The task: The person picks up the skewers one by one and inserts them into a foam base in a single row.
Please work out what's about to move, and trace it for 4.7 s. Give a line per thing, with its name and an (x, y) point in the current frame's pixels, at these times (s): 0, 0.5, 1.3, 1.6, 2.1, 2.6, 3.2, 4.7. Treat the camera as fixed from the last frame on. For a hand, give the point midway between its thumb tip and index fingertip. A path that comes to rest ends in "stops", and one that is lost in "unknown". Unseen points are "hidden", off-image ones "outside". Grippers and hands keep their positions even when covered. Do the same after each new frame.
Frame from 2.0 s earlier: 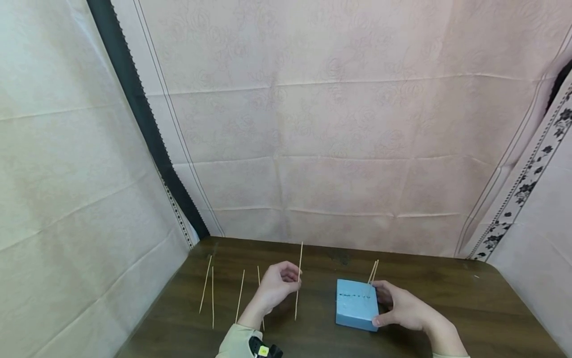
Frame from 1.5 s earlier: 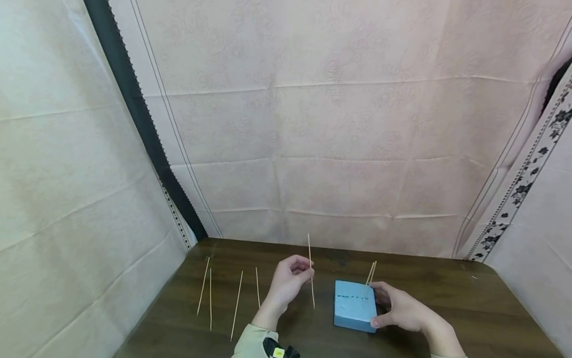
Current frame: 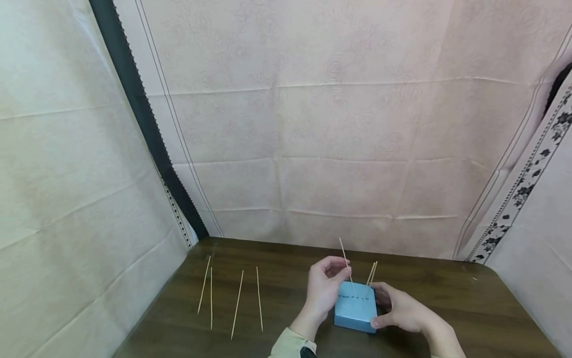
thin wooden skewer: (348, 267) (353, 270) (356, 273) (359, 275) (361, 277) stops
left hand: (348, 265) (354, 268) (357, 271) (359, 275) (361, 278) stops

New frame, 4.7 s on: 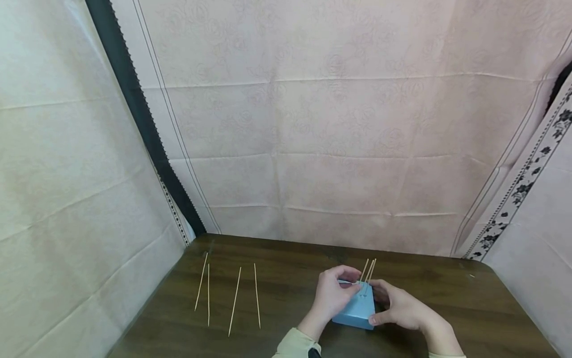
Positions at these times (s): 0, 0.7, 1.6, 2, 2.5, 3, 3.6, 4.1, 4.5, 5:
left hand: (360, 279) (356, 281) (318, 285) (300, 287) (264, 273) (257, 275) (260, 281) (262, 283) (262, 283) (264, 278)

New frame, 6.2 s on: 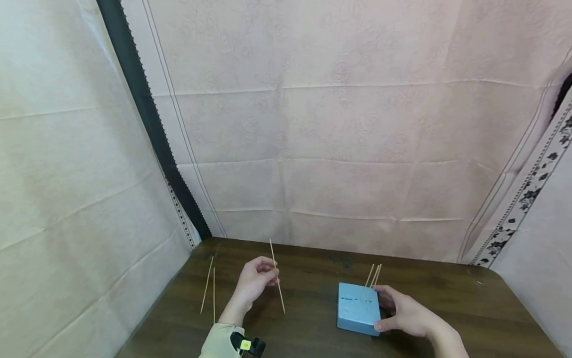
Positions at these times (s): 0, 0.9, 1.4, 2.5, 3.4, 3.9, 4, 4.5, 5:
thin wooden skewer: (277, 276) (296, 279) (313, 277) (342, 268) (353, 272) (356, 275) (356, 275) (359, 278) (360, 280)
left hand: (276, 268) (297, 271) (314, 270) (344, 263) (356, 268) (358, 272) (359, 273) (360, 279) (362, 283)

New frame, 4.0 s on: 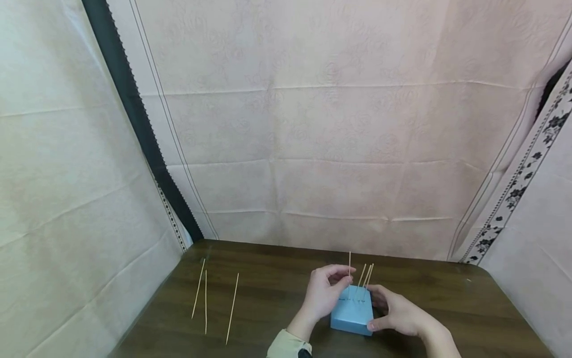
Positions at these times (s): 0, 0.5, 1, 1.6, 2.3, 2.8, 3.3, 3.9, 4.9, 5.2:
left hand: (352, 274) (354, 280) (355, 283) (355, 283) (356, 283) (355, 283) (355, 282) (351, 282) (280, 284) (259, 286)

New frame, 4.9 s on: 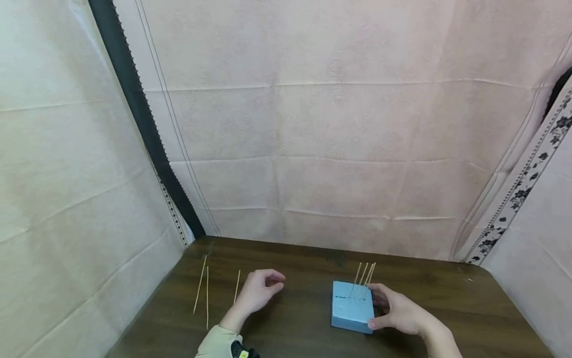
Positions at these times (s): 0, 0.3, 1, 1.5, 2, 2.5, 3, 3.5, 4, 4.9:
thin wooden skewer: (234, 302) (234, 302) (234, 302) (234, 306) (239, 308) (239, 310) (242, 312) (243, 310) (244, 298) (261, 280)
left hand: (281, 282) (260, 283) (236, 284) (238, 290) (241, 294) (243, 295) (246, 297) (246, 298) (247, 291) (262, 277)

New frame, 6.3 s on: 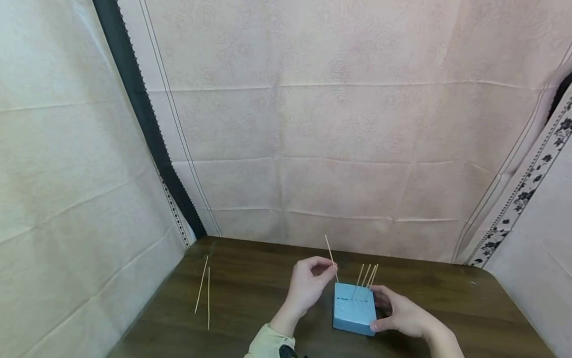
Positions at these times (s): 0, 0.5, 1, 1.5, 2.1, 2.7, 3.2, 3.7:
thin wooden skewer: (333, 266) (340, 268) (340, 269) (343, 270) (345, 274) (351, 278) stops
left hand: (334, 266) (341, 269) (342, 272) (344, 273) (346, 276) (349, 282) (350, 286) (351, 286)

